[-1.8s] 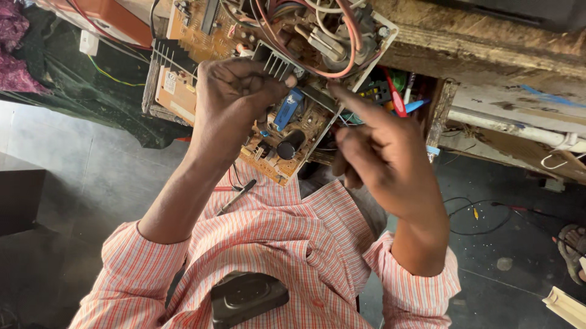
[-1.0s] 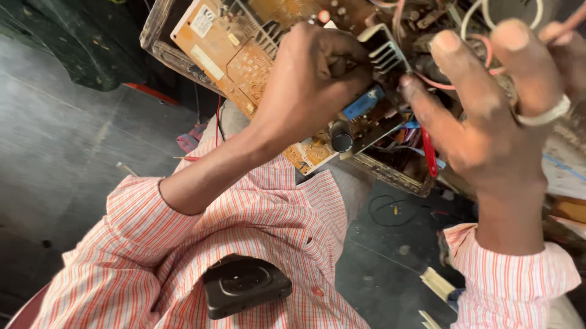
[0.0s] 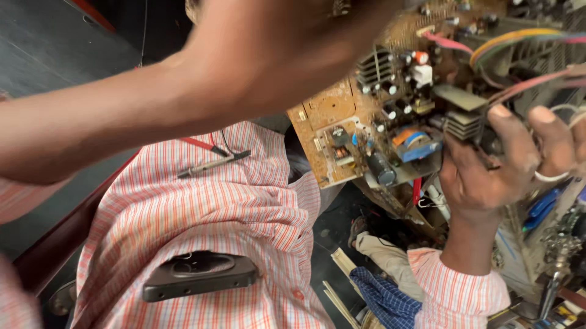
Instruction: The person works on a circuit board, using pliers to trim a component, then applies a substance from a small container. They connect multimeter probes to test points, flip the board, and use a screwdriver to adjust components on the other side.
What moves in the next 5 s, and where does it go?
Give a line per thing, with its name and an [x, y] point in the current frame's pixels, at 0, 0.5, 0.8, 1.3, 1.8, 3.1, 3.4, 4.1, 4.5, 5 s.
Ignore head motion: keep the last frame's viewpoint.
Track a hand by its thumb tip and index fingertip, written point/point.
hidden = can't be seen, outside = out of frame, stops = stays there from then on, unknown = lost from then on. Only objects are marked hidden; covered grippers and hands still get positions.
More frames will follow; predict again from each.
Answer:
TV circuit board with green underside: [403, 82] [407, 74] [406, 76] [387, 79] [369, 86] [403, 113] [431, 134] [411, 119] [425, 141] [427, 187]
black-handled soldering iron: [551, 288] [551, 288] [551, 288] [551, 288] hidden hidden hidden [530, 309] hidden hidden
right hand: [447, 140]/[442, 137] [448, 141]/[446, 150] [451, 142]/[445, 148] [441, 143]/[441, 144] [425, 144]/[431, 147] [424, 155]/[436, 139] [437, 181]/[470, 175] [542, 324]/[531, 325] [449, 241]/[453, 237] [440, 219]/[465, 185]

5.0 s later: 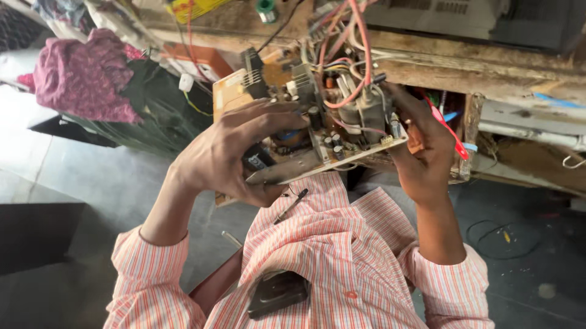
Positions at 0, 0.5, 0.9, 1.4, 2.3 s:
TV circuit board with green underside: [307, 114] [285, 118] [289, 123] stops
left hand: [277, 187]/[299, 117] [261, 188]/[283, 127] [268, 198]/[289, 140] [270, 199]/[289, 144] [281, 206]/[301, 141]
right hand: [387, 131]/[397, 92] [373, 140]/[381, 109] [373, 143]/[381, 119] [372, 144]/[378, 120] [384, 151]/[387, 125]

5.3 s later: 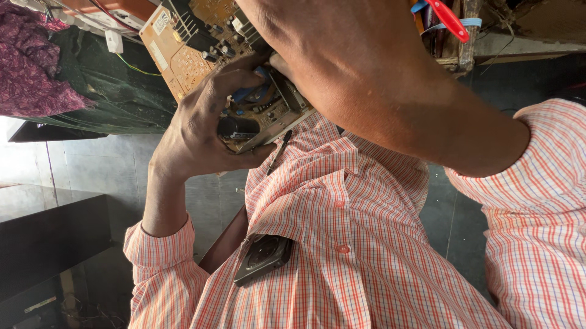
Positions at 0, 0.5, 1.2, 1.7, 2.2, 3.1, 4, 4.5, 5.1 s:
TV circuit board with green underside: [238, 64] [231, 63] [237, 43] [246, 40] [238, 48] outside outside [422, 24] [398, 23]
left hand: [271, 147]/[253, 74] [268, 142]/[251, 77] [268, 144]/[250, 76] [293, 137]/[276, 57] [269, 130]/[228, 46] [191, 30]/outside [526, 248]/[424, 129] [528, 35]/outside [544, 61]/outside

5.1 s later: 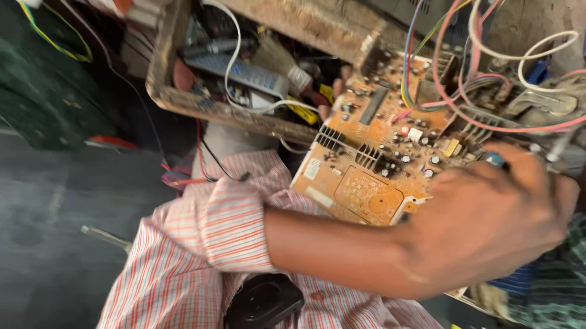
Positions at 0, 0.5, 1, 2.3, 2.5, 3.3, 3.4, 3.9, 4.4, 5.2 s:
TV circuit board with green underside: [426, 142] [389, 120] [375, 78] [342, 63] [339, 64] [336, 58] [337, 58] [339, 59] [334, 63] [334, 67]
black-handled soldering iron: hidden hidden hidden hidden hidden [545, 134] [539, 129] [510, 132] [509, 132] [502, 131]
left hand: [527, 196]/[514, 166] [337, 206]/[331, 129] [291, 56]/[306, 35] [268, 51]/[287, 37] [264, 53]/[282, 42] [265, 57]/[283, 48] [266, 56]/[284, 48] [271, 55]/[286, 45] [270, 55]/[286, 50] [266, 55]/[282, 51]
right hand: [445, 159]/[477, 129] [396, 145]/[450, 100] [399, 91]/[459, 60] unknown

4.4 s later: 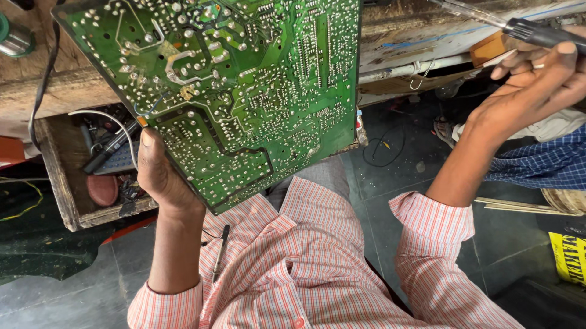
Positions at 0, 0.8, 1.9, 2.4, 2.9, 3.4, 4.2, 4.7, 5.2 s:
TV circuit board with green underside: [233, 87] [238, 90] [274, 66] [265, 70] [264, 73] [263, 75] [239, 88] [238, 88] [259, 77]
black-handled soldering iron: [513, 27] [504, 28] [380, 96] [352, 92] [342, 114] [401, 64] [531, 36] [529, 35] [490, 29]
left hand: [147, 133]/[173, 107] [146, 134]/[172, 108] [171, 118]/[177, 75] [171, 117]/[184, 64] [169, 121]/[184, 62] [169, 122]/[185, 69] [142, 131]/[170, 95] [142, 132]/[168, 99] [160, 125]/[180, 91]
right hand: [565, 54]/[551, 49] [552, 56]/[530, 46] [454, 119]/[458, 93] [421, 116]/[419, 94] [409, 150]/[416, 117] [473, 96]/[463, 77] [575, 65]/[575, 52] [565, 64]/[548, 62] [548, 83]/[528, 78]

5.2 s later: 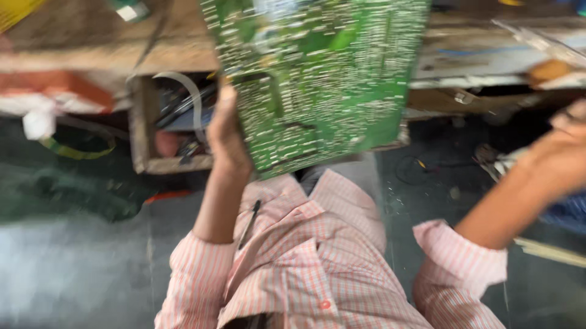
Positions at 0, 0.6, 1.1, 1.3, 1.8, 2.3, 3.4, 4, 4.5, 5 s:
TV circuit board with green underside: [316, 64] [335, 55] [332, 54] [331, 55] [338, 51] [338, 51] [338, 56] [335, 61] [337, 59] [305, 67]
black-handled soldering iron: [554, 50] [403, 87] [399, 87] [403, 82] [419, 54] [418, 49] [411, 52] [408, 47] [419, 46] outside
left hand: [226, 92]/[245, 69] [240, 82]/[246, 50] [241, 83]/[253, 46] [242, 83]/[256, 46] [243, 83]/[250, 52] [243, 82]/[249, 51] [245, 85]/[249, 51] [240, 86]/[248, 50] [241, 87]/[246, 56] [216, 90]/[235, 68]
right hand: outside [468, 103]/[466, 89] [458, 106]/[465, 87] [463, 98]/[473, 81] [481, 62]/[491, 43] [480, 54]/[486, 37] [475, 52]/[474, 43] [471, 47]/[458, 41] [482, 51]/[464, 48] outside

